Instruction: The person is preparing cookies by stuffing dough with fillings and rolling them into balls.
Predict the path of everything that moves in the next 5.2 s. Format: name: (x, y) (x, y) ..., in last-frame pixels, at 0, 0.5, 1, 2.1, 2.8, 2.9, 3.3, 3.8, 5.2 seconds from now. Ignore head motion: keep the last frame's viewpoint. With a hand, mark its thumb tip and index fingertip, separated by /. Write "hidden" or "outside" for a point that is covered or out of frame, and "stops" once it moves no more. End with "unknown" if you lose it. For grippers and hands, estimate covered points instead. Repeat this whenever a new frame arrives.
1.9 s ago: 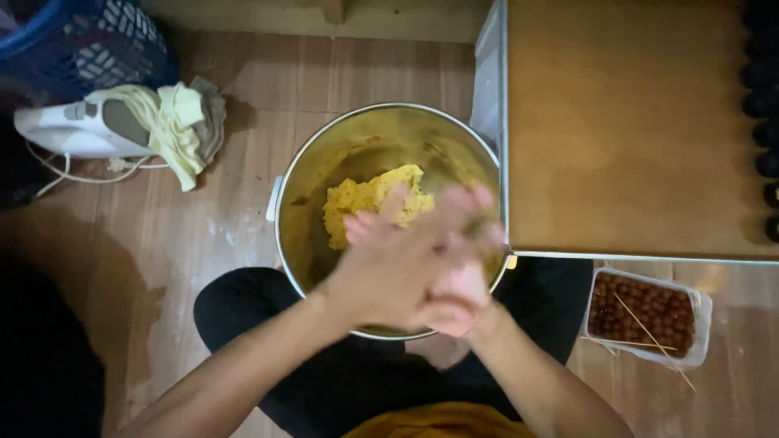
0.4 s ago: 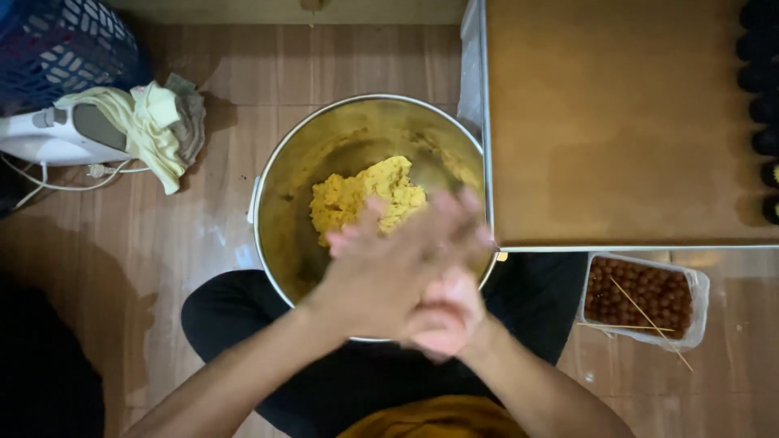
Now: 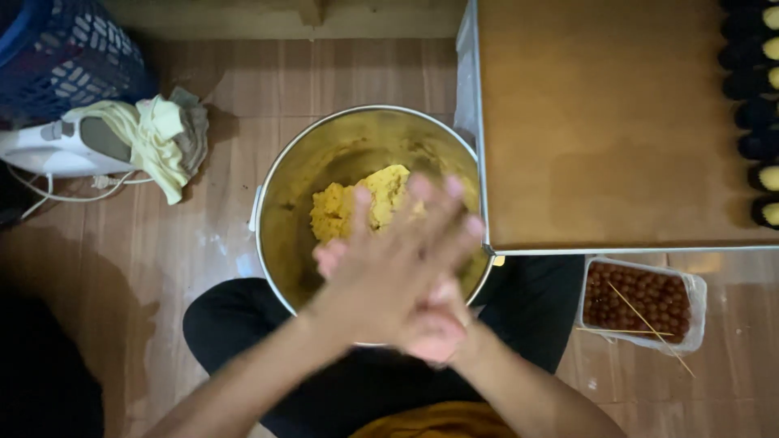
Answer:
left hand: (464, 318)/(466, 214) (473, 379)/(523, 307) (465, 334)/(491, 245) (471, 347)/(497, 251) (469, 365)/(511, 285) (469, 344)/(493, 236) (475, 361)/(507, 261) (474, 404)/(534, 341) (507, 407)/(562, 330)
right hand: (453, 246)/(390, 200) (445, 213)/(345, 222) (461, 263)/(383, 220) (473, 281)/(395, 219) (448, 242)/(346, 232) (435, 236)/(346, 230) (432, 255)/(339, 240) (454, 225)/(344, 235) (468, 228)/(342, 237)

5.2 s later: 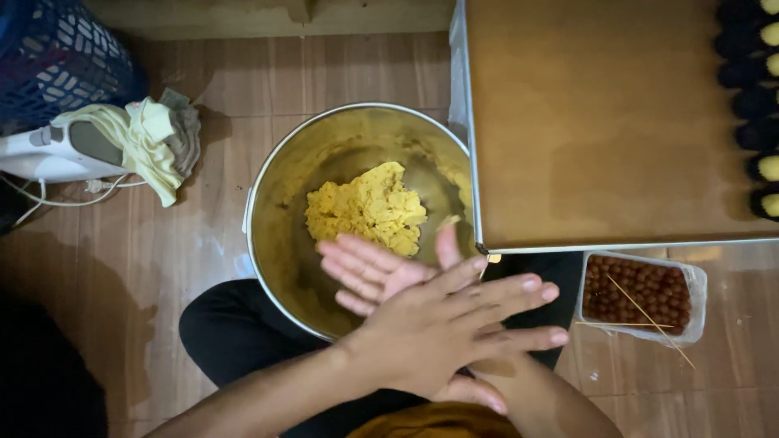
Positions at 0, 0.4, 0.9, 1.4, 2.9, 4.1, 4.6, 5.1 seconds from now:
small piece of yellow dough: hidden hidden hidden hidden (393, 284) (367, 278) (397, 277) hidden
left hand: (505, 409)/(558, 329) (506, 419)/(564, 344) (477, 369)/(521, 292) (497, 359)/(510, 246) (408, 300)/(397, 192) (368, 290)/(361, 270) (392, 292)/(381, 254) (479, 417)/(519, 309)
right hand: (459, 229)/(335, 242) (440, 228)/(331, 251) (468, 262)/(365, 229) (436, 247)/(332, 251) (451, 219)/(367, 247) (421, 245)/(359, 252) (403, 228)/(353, 230) (462, 236)/(365, 210)

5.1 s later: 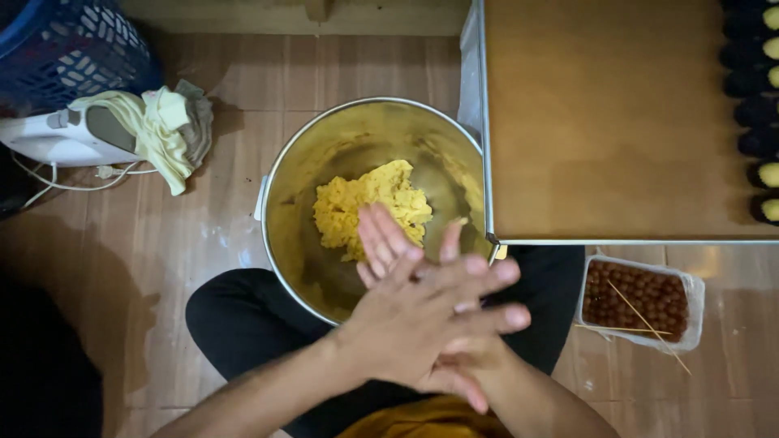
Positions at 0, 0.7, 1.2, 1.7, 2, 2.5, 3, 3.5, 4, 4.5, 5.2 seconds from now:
small piece of yellow dough: hidden hidden hidden hidden (386, 287) (383, 285) (381, 283) (378, 278) (338, 263) (342, 267) (328, 269)
thin wooden skewer: (622, 330) (622, 330) (622, 330) (622, 330) (622, 330) (622, 330) (622, 330) (622, 330) (622, 330) (622, 330) (640, 317)
left hand: (481, 420)/(527, 313) (460, 433)/(542, 368) (452, 367)/(477, 202) (303, 270)/(396, 184) (300, 236)/(379, 184) (310, 235)/(377, 181) (358, 244)/(368, 189) (302, 243)/(377, 188) (289, 219)/(326, 187) (304, 215)/(339, 195) (290, 217)/(329, 205)
right hand: (472, 238)/(373, 207) (424, 227)/(337, 234) (495, 352)/(496, 204) (382, 259)/(421, 148) (427, 214)/(400, 125) (372, 235)/(400, 133) (443, 236)/(441, 128) (357, 235)/(396, 138) (546, 387)/(541, 347) (649, 320)/(649, 310) (615, 325)/(619, 309)

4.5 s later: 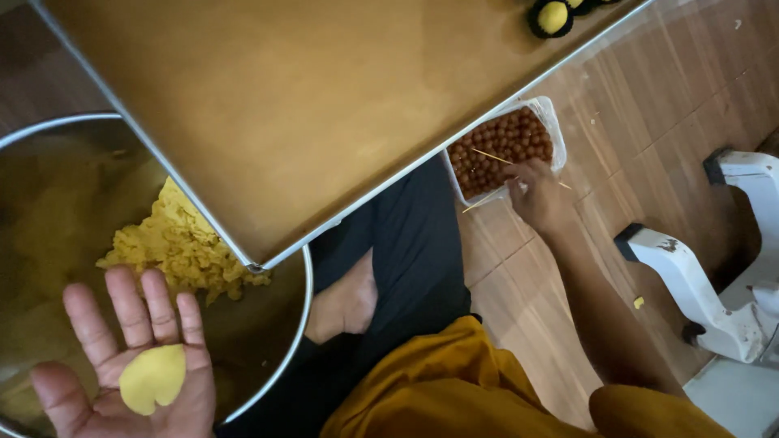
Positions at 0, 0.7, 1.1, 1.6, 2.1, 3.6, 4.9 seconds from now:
thin wooden skewer: (489, 198) (502, 185) (507, 184) (577, 117) (572, 138) (542, 120) (547, 135)
thin wooden skewer: (519, 167) (519, 167) (519, 167) (519, 167) (519, 167) (519, 167) (494, 173)
left hand: (34, 375)/(83, 306) (54, 362)/(92, 317) (50, 363)/(92, 321) (65, 363)/(103, 321) (68, 359)/(107, 322) (68, 356)/(107, 325) (65, 361)/(102, 329)
right hand: (512, 180)/(508, 171) (487, 205)/(483, 189) (499, 191)/(502, 186) (652, 131)/(653, 126) (606, 154)/(598, 157) (528, 169)/(526, 163) (499, 179)/(494, 173)

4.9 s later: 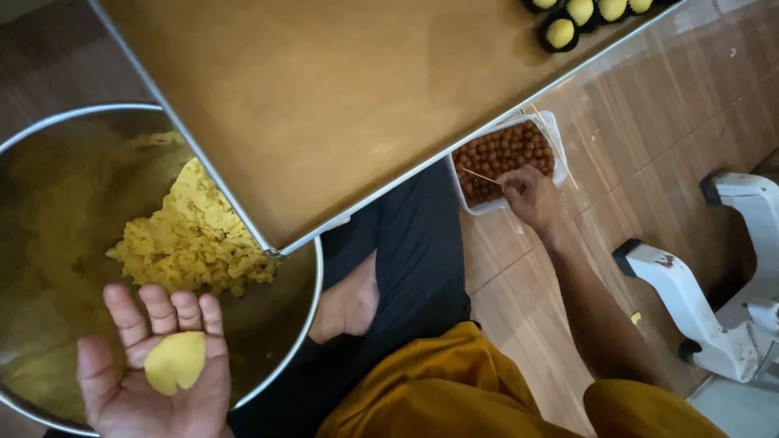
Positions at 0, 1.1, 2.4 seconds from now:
thin wooden skewer: (499, 183) (495, 192) (429, 277)
left hand: (81, 341)/(119, 311) (84, 347)/(118, 314) (99, 376)/(128, 267)
right hand: (506, 187)/(501, 181) (503, 195)/(497, 189) (438, 276)/(436, 273)

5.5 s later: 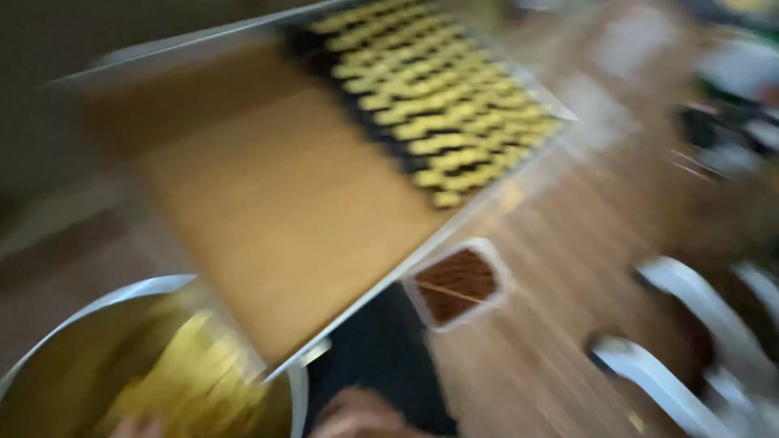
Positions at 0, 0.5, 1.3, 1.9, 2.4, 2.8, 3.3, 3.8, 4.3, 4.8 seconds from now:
small piece of yellow dough: hidden outside outside outside (201, 379) (201, 392) (208, 381) (219, 412) (207, 396) (186, 402)
brown filling ball: hidden outside outside outside (198, 378) (202, 391) hidden hidden hidden hidden
left hand: outside/(155, 404) outside/(83, 342) (13, 432)/(102, 325) outside/(81, 347) outside/(130, 366) (176, 407)/(185, 376) (190, 406)/(176, 378) outside/(199, 399) (181, 417)/(176, 392) (213, 417)/(170, 390)
right hand: (311, 411)/(314, 403) (213, 428)/(191, 375) (188, 424)/(159, 396) outside/(155, 428) (212, 388)/(186, 364) (228, 379)/(206, 368) (233, 374)/(221, 355) (241, 392)/(222, 389) (233, 393)/(213, 378) (216, 409)/(187, 379)

